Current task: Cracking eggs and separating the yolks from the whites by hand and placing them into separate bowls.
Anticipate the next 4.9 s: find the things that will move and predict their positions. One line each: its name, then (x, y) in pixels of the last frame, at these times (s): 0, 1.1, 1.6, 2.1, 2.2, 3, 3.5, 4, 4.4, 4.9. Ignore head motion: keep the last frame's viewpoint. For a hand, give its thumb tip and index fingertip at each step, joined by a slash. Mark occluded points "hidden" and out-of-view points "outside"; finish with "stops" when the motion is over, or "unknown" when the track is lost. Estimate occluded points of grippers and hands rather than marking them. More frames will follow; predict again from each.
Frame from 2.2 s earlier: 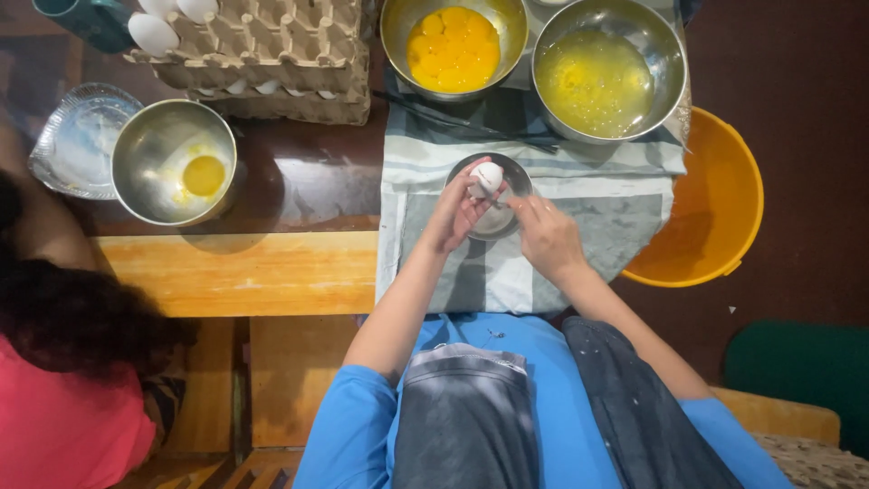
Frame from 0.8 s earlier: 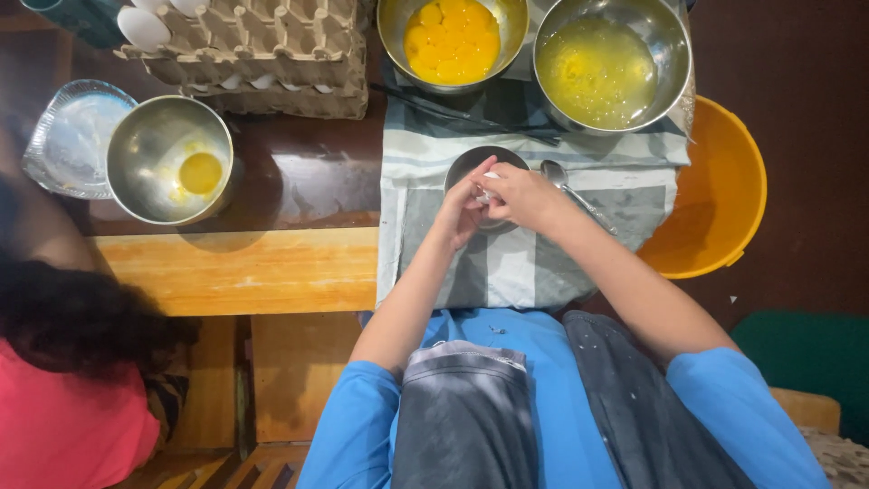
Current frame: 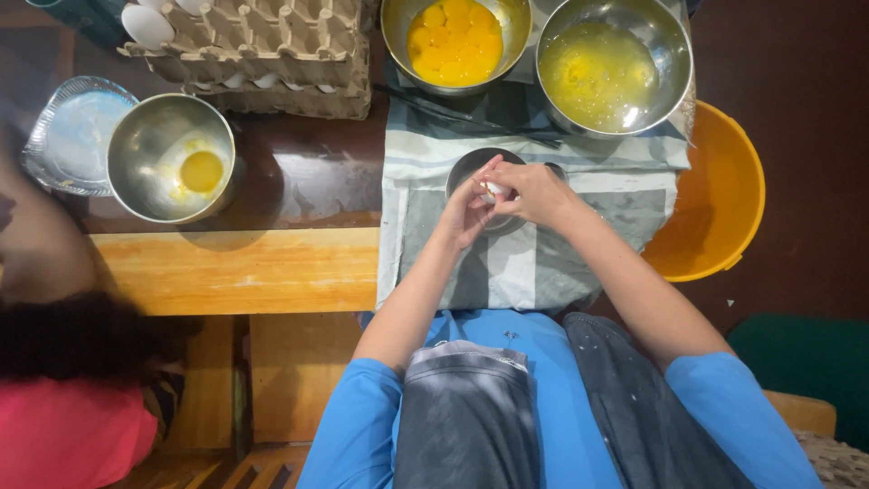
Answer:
white egg (main shell): (493, 189) (487, 189) (482, 186) (483, 188) (483, 185) (488, 188) (494, 190) (483, 198) (484, 192) (525, 153)
small white eggshell cap: hidden (509, 153) (491, 171) (500, 165) (520, 151) (748, 191) hidden hidden hidden hidden
left hand: (486, 190)/(497, 157) (480, 168)/(500, 165) stops
right hand: (494, 199)/(482, 184) (504, 176)/(490, 147) (485, 188)/(481, 167) (499, 175)/(489, 149) (526, 154)/(505, 128) (757, 178)/(760, 170) (494, 210)/(494, 198) (493, 205)/(489, 207) (502, 187)/(497, 193) (543, 159)/(544, 173)

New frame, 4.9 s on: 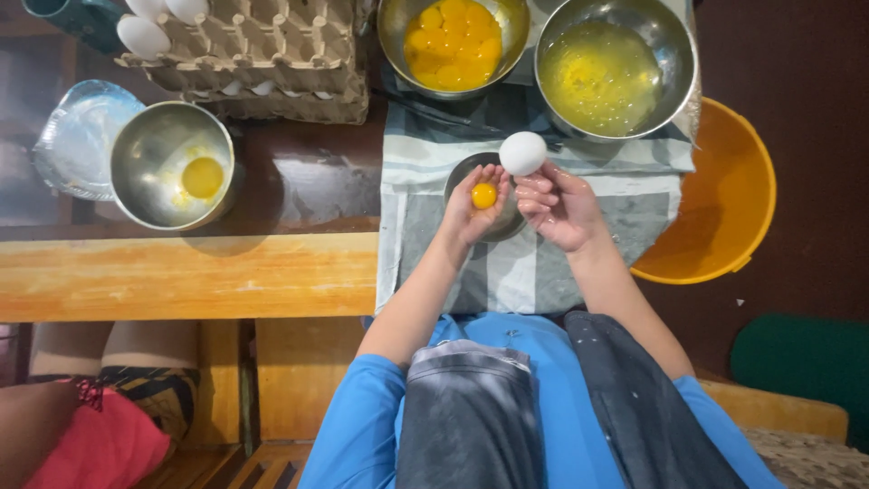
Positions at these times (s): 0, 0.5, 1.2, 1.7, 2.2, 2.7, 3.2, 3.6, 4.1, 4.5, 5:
white egg (main shell): (523, 153) (500, 163) (552, 173) (680, 159) (733, 173) hidden hidden hidden hidden hidden hidden
egg yolk: (483, 196) (485, 192) (485, 190) (484, 189) (483, 189) (483, 189) (491, 190) (504, 193) (508, 192) stops
left hand: (483, 166)/(496, 166) (486, 166)/(505, 166) (482, 165)/(495, 164) (479, 164)/(493, 163) (481, 166)/(490, 166) (481, 166)/(494, 165) (479, 161)/(506, 161) (471, 170)/(500, 162) (455, 175)/(481, 164) (454, 170)/(477, 166) (483, 156)/(488, 149)
right hand: (541, 160)/(542, 174) (516, 169)/(518, 181) (548, 194)/(549, 189) (673, 177)/(673, 174) (727, 188)/(728, 186) (705, 162)/(706, 148) (520, 165)/(501, 163) (524, 175)/(503, 169) (529, 177)/(507, 166) stops

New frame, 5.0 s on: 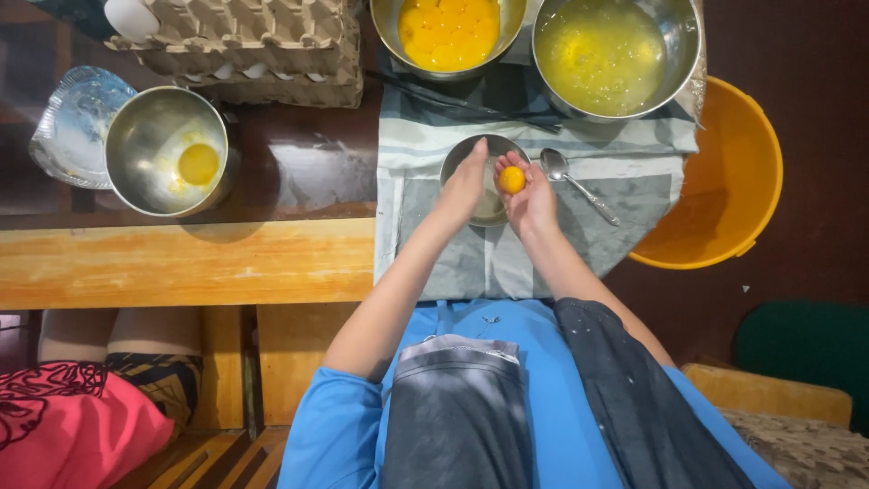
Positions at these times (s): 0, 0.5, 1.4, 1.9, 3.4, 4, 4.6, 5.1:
egg yolk: (511, 179) (516, 178) (522, 178) (517, 176) (487, 184) (502, 179) (510, 173) (511, 174)
left hand: (480, 143)/(486, 136) (489, 231)/(492, 179) (472, 190)/(485, 157) (445, 200)/(455, 168) (480, 159)/(507, 150) (457, 155)/(498, 153) (475, 164)/(491, 169) (472, 163)/(492, 163)
right hand: (535, 163)/(510, 153) (535, 165)/(514, 152) (543, 166)/(521, 152) (537, 162)/(514, 150) (570, 124)/(528, 114) (535, 143)/(499, 139) (528, 151)/(505, 142) (531, 154)/(509, 142)

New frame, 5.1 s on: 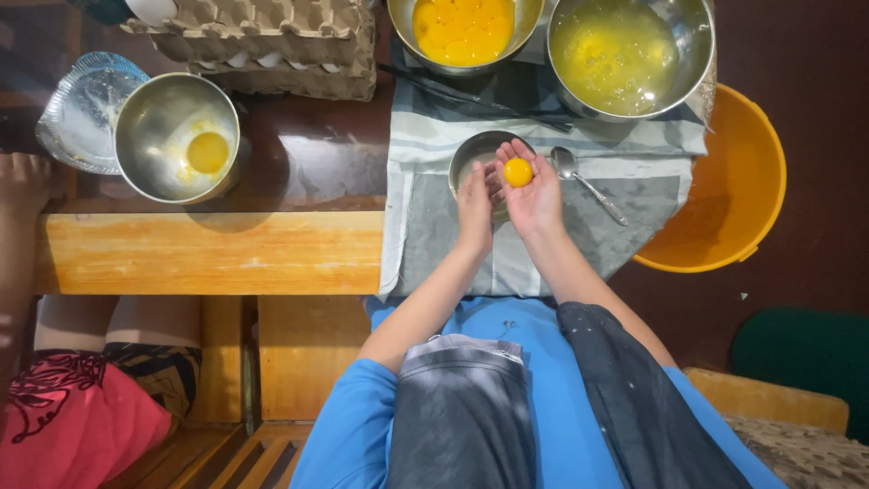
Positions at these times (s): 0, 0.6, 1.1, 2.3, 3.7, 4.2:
left hand: (480, 160)/(499, 161) (499, 156)/(501, 155) (488, 158)/(499, 154) (486, 164)/(493, 164) (462, 141)/(486, 146) (478, 170)/(488, 183)

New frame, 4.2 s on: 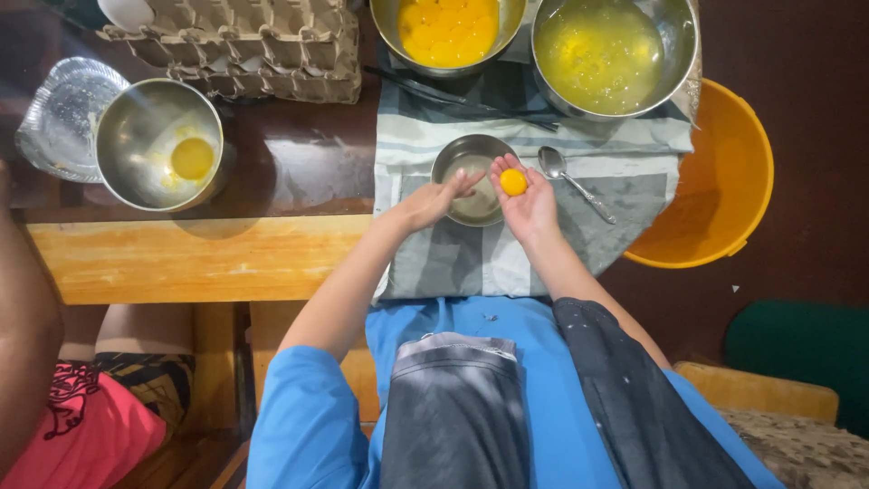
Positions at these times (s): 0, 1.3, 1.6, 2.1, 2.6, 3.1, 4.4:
egg yolk: (513, 182) (473, 182) (465, 176) (464, 161) (468, 168) (483, 178) (503, 165)
left hand: (465, 171)/(477, 183) (465, 159)/(485, 150) (454, 153)/(475, 144) (455, 140)/(476, 125) (456, 144)/(476, 127) (450, 157)/(479, 138) (489, 172)/(490, 165)
right hand: (531, 168)/(508, 155) (564, 130)/(531, 121) (554, 164)/(533, 158) (545, 178)/(538, 164) (584, 151)/(544, 124) (555, 145)/(513, 120) (518, 146)/(497, 131)

